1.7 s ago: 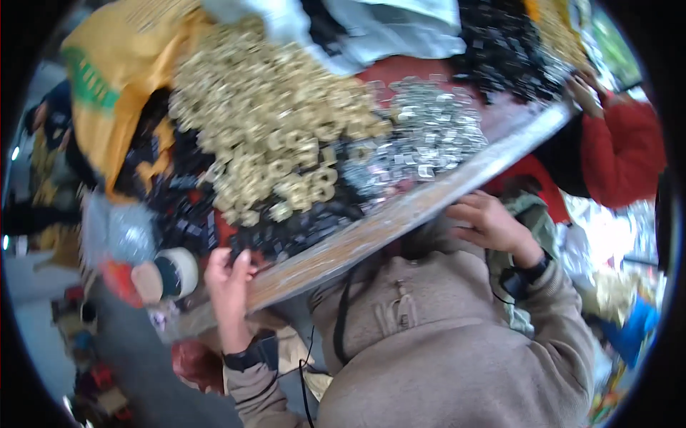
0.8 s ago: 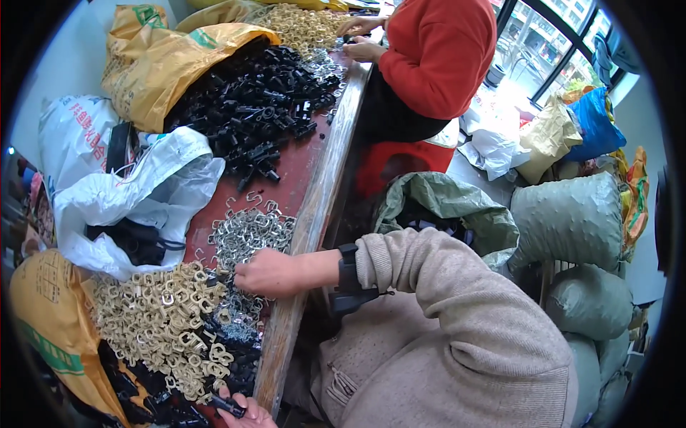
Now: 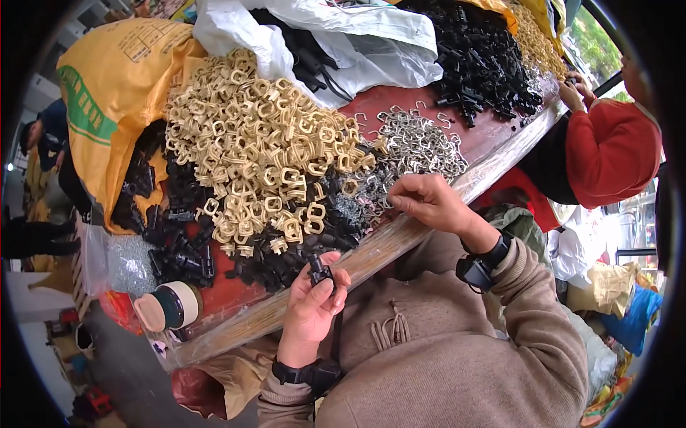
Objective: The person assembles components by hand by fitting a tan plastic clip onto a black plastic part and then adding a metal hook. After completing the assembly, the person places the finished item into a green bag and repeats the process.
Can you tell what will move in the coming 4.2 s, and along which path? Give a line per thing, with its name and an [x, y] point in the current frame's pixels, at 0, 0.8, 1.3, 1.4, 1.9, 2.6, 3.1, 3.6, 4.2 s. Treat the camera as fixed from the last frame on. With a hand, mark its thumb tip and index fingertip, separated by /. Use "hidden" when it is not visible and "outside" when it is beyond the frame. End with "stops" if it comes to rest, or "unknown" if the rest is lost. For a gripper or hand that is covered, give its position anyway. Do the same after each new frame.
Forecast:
black plastic part: [319, 273] [329, 269] [332, 265] [335, 261] [355, 225] [351, 218] [355, 220] [351, 220] [350, 215]
left hand: [326, 284]/[333, 254] [343, 280]/[344, 254] [347, 275]/[347, 250] [352, 270]/[352, 247] [377, 221]/[374, 218] [372, 213]/[370, 211] [375, 212]/[374, 214] [368, 211]/[369, 212] [368, 210]/[366, 204]
right hand: [400, 201]/[400, 197] [389, 208]/[389, 202] [392, 207]/[392, 202] [390, 206]/[390, 200] [379, 210]/[381, 218] [388, 204]/[390, 200] [385, 211]/[387, 208] [379, 212]/[382, 209] [388, 199]/[391, 197]

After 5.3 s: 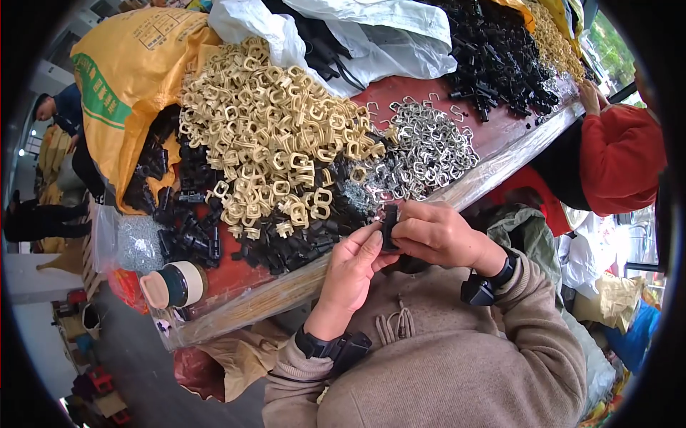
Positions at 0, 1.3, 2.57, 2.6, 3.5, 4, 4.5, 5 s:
black plastic part: [389, 228] [383, 221] [388, 225] [389, 225] [400, 233] [399, 239] [394, 230] [396, 230]
silver metal hook: hidden hidden [404, 232] [404, 233] hidden hidden [413, 243] [410, 237]
left hand: [376, 234]/[389, 222] [376, 232]/[385, 220] [376, 234]/[391, 221] [376, 235]/[392, 221] [383, 239]/[400, 229] [383, 238]/[402, 233] [375, 234]/[397, 233] [382, 238]/[396, 228]
right hand: [402, 241]/[405, 233] [430, 161]/[433, 158] [416, 249]/[411, 231] [417, 253]/[411, 231] [418, 266]/[413, 245] [414, 271]/[408, 244] [420, 248]/[420, 239] [422, 237]/[428, 235]

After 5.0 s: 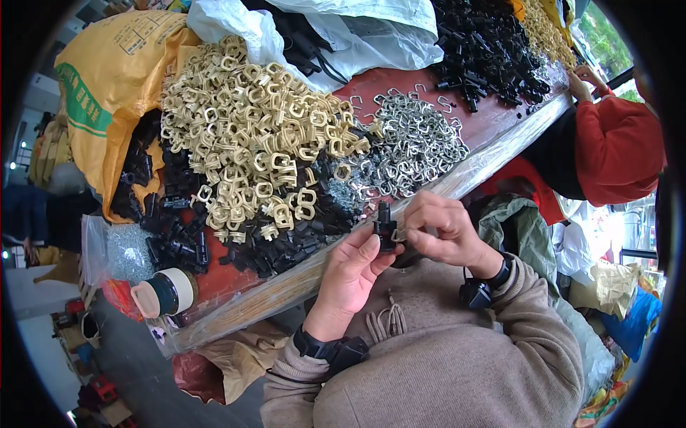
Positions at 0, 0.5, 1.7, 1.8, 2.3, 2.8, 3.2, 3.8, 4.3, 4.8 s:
black plastic part: [384, 228] [387, 222] [382, 212] [381, 212] [355, 216] [327, 215] [331, 212] [348, 216] [359, 215] [356, 213]
silver metal hook: [399, 235] [391, 221] hidden hidden hidden [332, 227] [336, 225] [350, 224] hidden hidden
tan plastic clip: hidden hidden hidden hidden hidden [377, 138] [375, 156] [382, 183] [362, 228] [359, 228]
left hand: [370, 238]/[384, 226] [376, 235]/[386, 222] [374, 215]/[385, 207] [376, 220]/[389, 213] [351, 228]/[365, 217] [318, 226]/[334, 213] [322, 225]/[338, 212] [341, 228]/[350, 212] [350, 236]/[354, 216] [348, 235]/[357, 217]
right hand: [410, 235]/[417, 233] [405, 225]/[411, 223] [394, 225]/[400, 219] [392, 227]/[401, 213] [395, 192]/[399, 180] [385, 160]/[387, 152] [381, 162]/[378, 152] [379, 183]/[378, 183] [371, 218]/[368, 224] [366, 225]/[370, 218]

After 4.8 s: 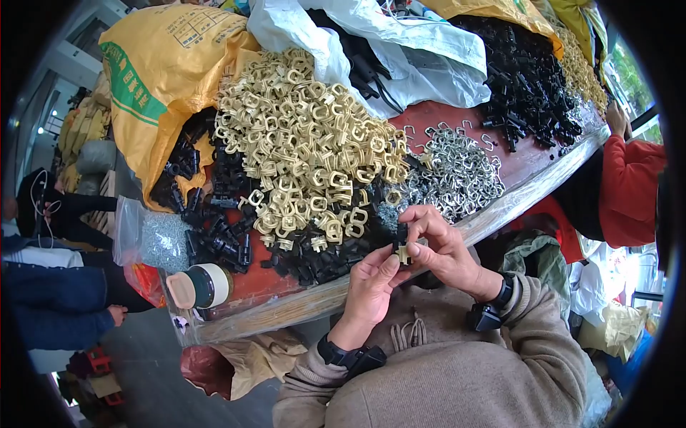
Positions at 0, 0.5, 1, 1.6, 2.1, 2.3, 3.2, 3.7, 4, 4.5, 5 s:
black plastic part: [402, 240] [407, 242] [407, 231] [323, 226] [396, 252] [387, 246] [395, 234] [412, 242] [434, 251] [377, 266] [366, 256]
tan plastic clip: [403, 254] [409, 248] [406, 236] [325, 233] [398, 256] [387, 252] [395, 236] [390, 247] [387, 255] [381, 268] [370, 259]
left hand: [392, 259]/[401, 243] [397, 252]/[404, 242] [398, 243]/[408, 240] [313, 237]/[330, 229] [398, 262]/[404, 256] [380, 256]/[387, 248] [391, 240]/[397, 228] [407, 246]/[415, 236] [419, 255]/[430, 247] [372, 267]/[385, 256] [360, 260]/[364, 240]
right hand: [411, 252]/[414, 247] [414, 244]/[420, 245] [410, 227]/[418, 232] [414, 232]/[416, 224] [421, 224]/[420, 221] [420, 188]/[420, 175] [428, 227]/[430, 226] [414, 243]/[420, 231] [426, 269]/[433, 247] [419, 258]/[414, 241] [377, 90]/[380, 84]

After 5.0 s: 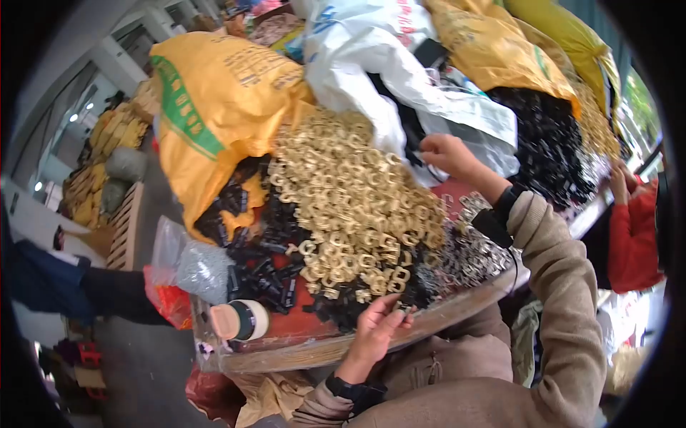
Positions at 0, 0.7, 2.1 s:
flat black plastic cover: hidden [418, 136] [435, 306]
left hand: [398, 311]/[402, 294] [408, 305]/[411, 287] [407, 321]/[408, 307]
right hand: [422, 160]/[425, 154] [416, 142]/[415, 126] [446, 301]/[436, 295]

